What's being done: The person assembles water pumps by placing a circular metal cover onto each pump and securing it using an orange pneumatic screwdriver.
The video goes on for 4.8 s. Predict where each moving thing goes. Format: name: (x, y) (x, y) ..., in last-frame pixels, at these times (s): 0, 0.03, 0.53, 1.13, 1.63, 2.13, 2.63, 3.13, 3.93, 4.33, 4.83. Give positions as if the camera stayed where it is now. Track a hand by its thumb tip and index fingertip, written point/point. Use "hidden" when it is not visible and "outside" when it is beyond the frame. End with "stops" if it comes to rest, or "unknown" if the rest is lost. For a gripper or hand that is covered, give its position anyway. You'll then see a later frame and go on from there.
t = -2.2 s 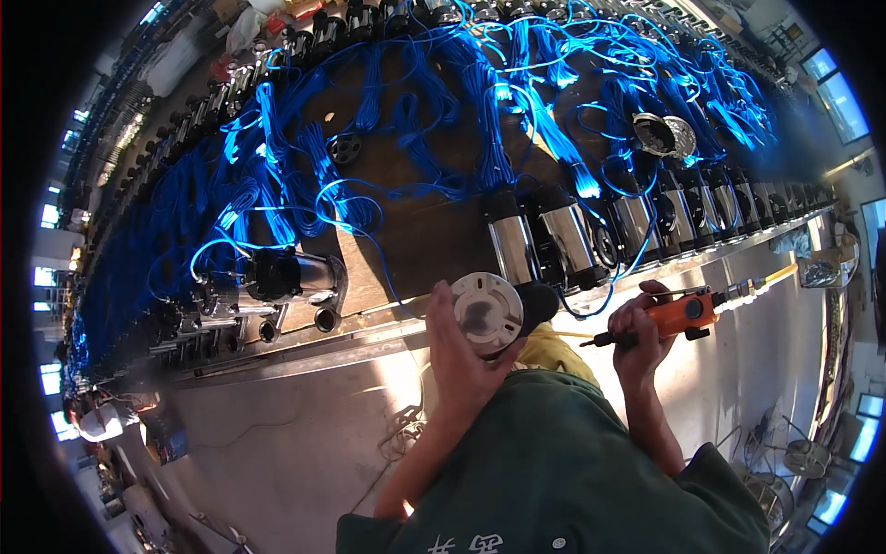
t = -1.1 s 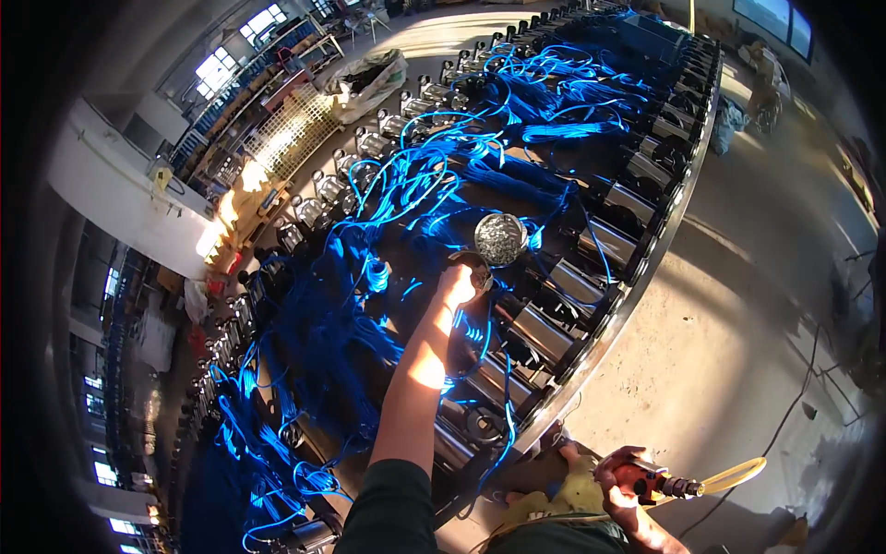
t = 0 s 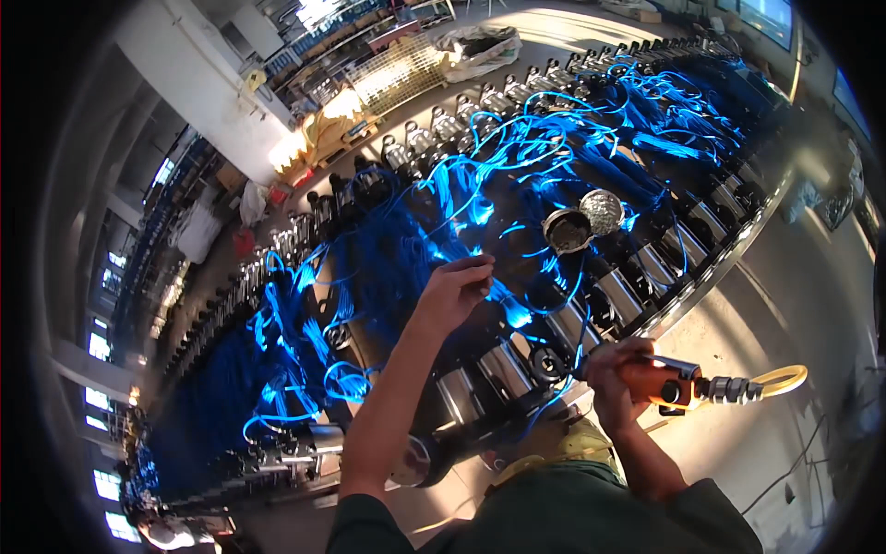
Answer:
orange pneumatic screwdriver: (653, 381) (645, 386) (385, 484) (391, 486) (417, 489) (435, 482) (428, 477) (373, 488) (451, 501) (609, 497) (676, 441)
left hand: (479, 268)/(487, 265) (467, 283)/(474, 278) (363, 454)/(376, 451) (372, 458)/(383, 458) (409, 464)/(420, 459) (394, 463)/(390, 451) (397, 459)/(400, 450) (363, 469)/(372, 465) (400, 417)/(409, 432) (569, 220)/(571, 240) (566, 240)/(559, 234)
right hand: (605, 375)/(618, 351) (588, 378)/(610, 349) (368, 476)/(357, 440) (379, 480)/(377, 448) (403, 487)/(401, 456) (406, 478)/(402, 457) (404, 475)/(397, 457) (359, 481)/(355, 456) (412, 491)/(423, 468) (569, 484)/(577, 473) (648, 435)/(659, 419)

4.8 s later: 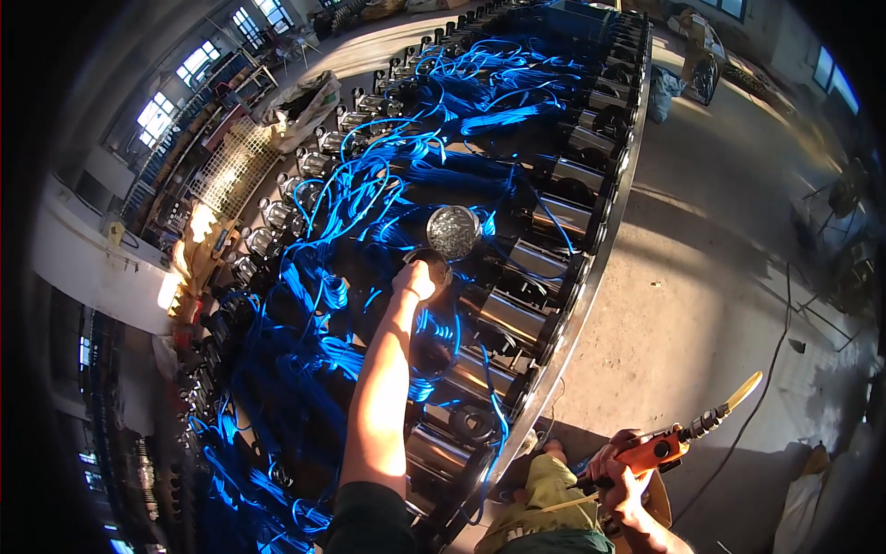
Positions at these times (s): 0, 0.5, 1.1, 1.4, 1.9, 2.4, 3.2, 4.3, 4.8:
orange pneumatic screwdriver: (648, 453) (621, 465) (642, 449) (622, 473) outside outside outside outside outside
left hand: (433, 278)/(425, 274) (392, 285)/(391, 287) (425, 277)/(421, 272) (380, 334)/(385, 340) outside outside outside outside outside
right hand: (610, 464)/(617, 438) (573, 474)/(576, 456) (598, 458)/(606, 431) (564, 484)/(571, 450) outside outside outside outside outside

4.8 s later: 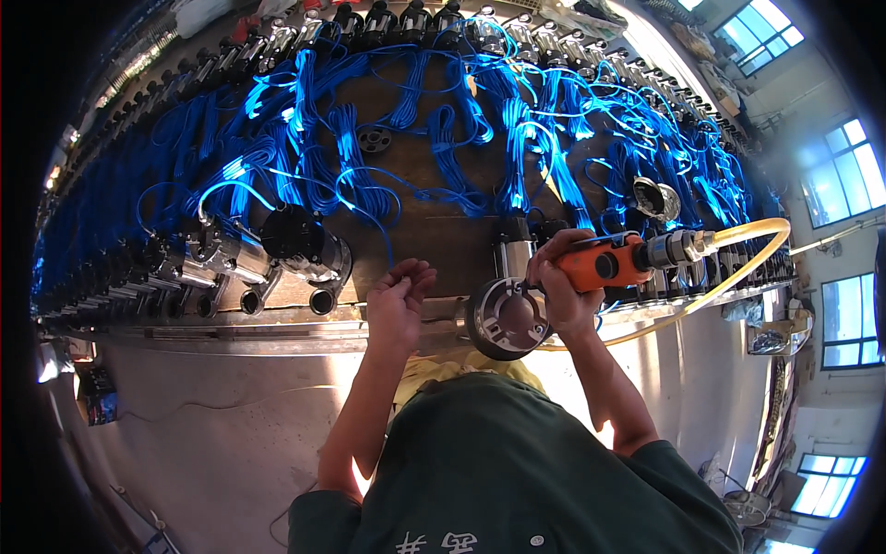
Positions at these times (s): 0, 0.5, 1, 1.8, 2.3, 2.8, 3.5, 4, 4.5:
orange pneumatic screwdriver: (598, 263) (649, 292) (645, 317) (637, 342) (628, 344) (576, 319) (626, 271) (603, 264) (603, 264)
steel and black water pump: (503, 319) (503, 319) (503, 319) (503, 319) (503, 319) (503, 319) (516, 319) (495, 311) (422, 274)
round silver metal cover: (512, 316) (512, 316) (512, 316) (512, 316) (512, 316) (512, 316) (510, 314) (486, 318) (395, 345)
left hand: (408, 276)/(413, 262) (471, 302)/(482, 294) (484, 315)/(491, 322) (479, 322)/(494, 326) (492, 329)/(504, 325) (503, 349)/(500, 310) (487, 325)/(485, 287) (503, 338)/(493, 287) (428, 506)/(422, 506)
right hand: (544, 267)/(552, 240) (602, 289)/(603, 241) (599, 314)/(603, 271) (586, 337)/(600, 294) (571, 336)/(582, 293) (519, 323)/(525, 297) (626, 251)/(619, 251) (531, 321)/(505, 340) (413, 276)/(427, 243)

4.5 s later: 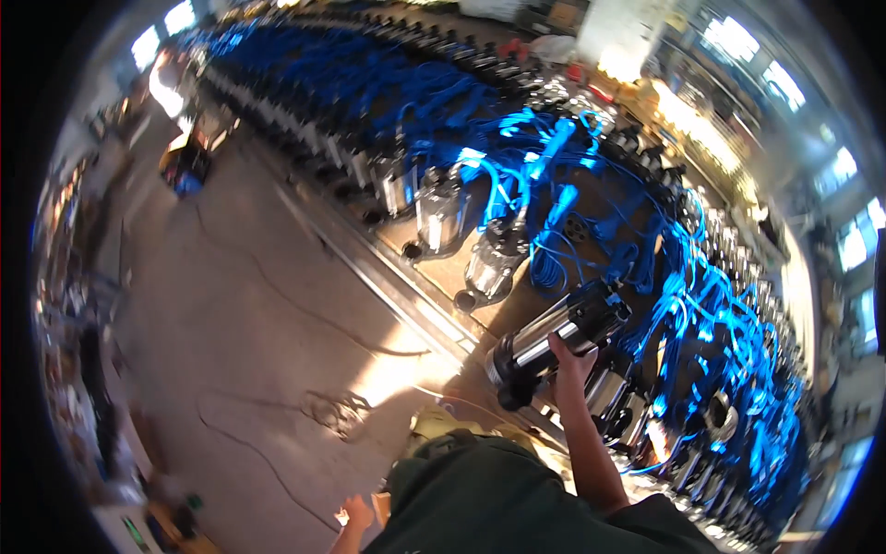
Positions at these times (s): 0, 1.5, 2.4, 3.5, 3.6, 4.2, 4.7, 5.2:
steel and black water pump: (556, 341) (531, 305) stops
steel and black water pump: (598, 391) (605, 390) (577, 418) (603, 444) (603, 444) (603, 444) (603, 444) (631, 448)
round black cover: hidden hidden hidden (584, 387) (589, 387) (633, 441) stops
left hand: (365, 503)/(360, 499) (390, 500)/(384, 504) (552, 362)/(559, 383) (577, 374)/(570, 375) (578, 373)/(572, 374) (605, 472)/(631, 447) (613, 467)/(646, 418) (610, 469)/(643, 416)
right hand: (553, 337)/(573, 325) (586, 373)/(602, 364) (630, 428)/(627, 417) (659, 458)/(660, 456) (666, 466)/(673, 464) (648, 470)/(659, 463) (649, 464)/(656, 454) (642, 461)/(644, 451)

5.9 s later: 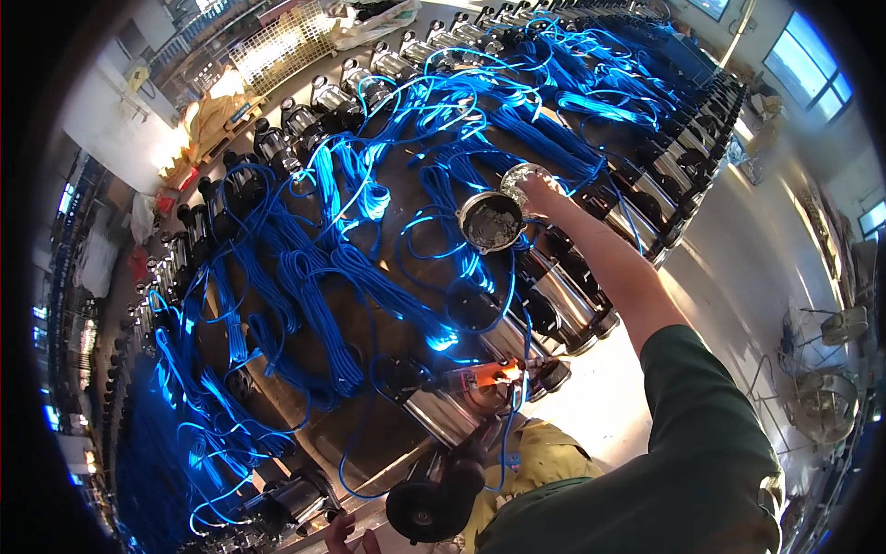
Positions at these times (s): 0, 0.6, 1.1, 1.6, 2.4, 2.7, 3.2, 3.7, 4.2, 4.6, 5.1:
orange pneumatic screwdriver: (487, 375) (487, 375) (487, 375) (487, 375) (487, 375) (487, 375) (487, 375) (479, 367) (543, 378) (521, 493) (482, 550)
handful of small screws: hidden (525, 182) (509, 382) (496, 400) (472, 417) (463, 427) hidden hidden hidden (400, 514) (385, 525)
left hand: (366, 528)/(345, 516) (394, 418)/(415, 406) (485, 370)/(511, 357) (474, 400)/(492, 370) (467, 418)/(470, 391) (468, 424)/(468, 397) (441, 466)/(451, 447) (376, 539)/(378, 515) (386, 526)/(387, 512) (382, 520)/(393, 510) (367, 521)/(381, 524)
right hand: (531, 201)/(524, 183) (524, 188)/(520, 182) (539, 236)/(539, 229) (514, 229)/(522, 225) (484, 384)/(467, 391) (477, 377)/(468, 387) (551, 183)/(534, 181) (453, 356)/(448, 370) (505, 382)/(492, 358) (457, 514)/(429, 482) outside/(387, 544)

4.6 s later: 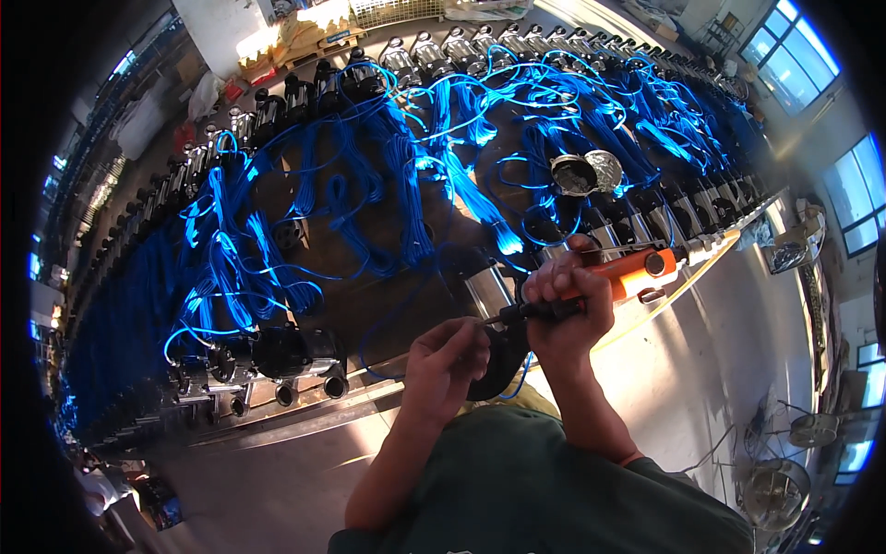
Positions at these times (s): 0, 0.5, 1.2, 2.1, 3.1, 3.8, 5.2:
orange pneumatic screwdriver: (620, 278) (589, 308) (493, 324) (456, 327) (525, 378) (519, 404) (486, 403)
steel and black water pump: (496, 357) (496, 357) (496, 357) (477, 357) stops
round black cover: (487, 364) (487, 364) (487, 364) (473, 361) (467, 367) stops
handful of small screws: (485, 323) (464, 332) hidden hidden hidden (482, 388) (453, 391)
left hand: (463, 326)/(476, 319) (448, 324)/(459, 332) (474, 306)/(469, 317) (494, 394)/(437, 345) (432, 403)/(438, 398) (477, 397)/(480, 387) (428, 390)/(442, 392)
right hand: (585, 269)/(572, 238) (568, 296)/(553, 250) (500, 294)/(501, 260) (482, 314)/(479, 289) (509, 372)/(503, 340) (508, 388)/(508, 362) (489, 384)/(469, 345)

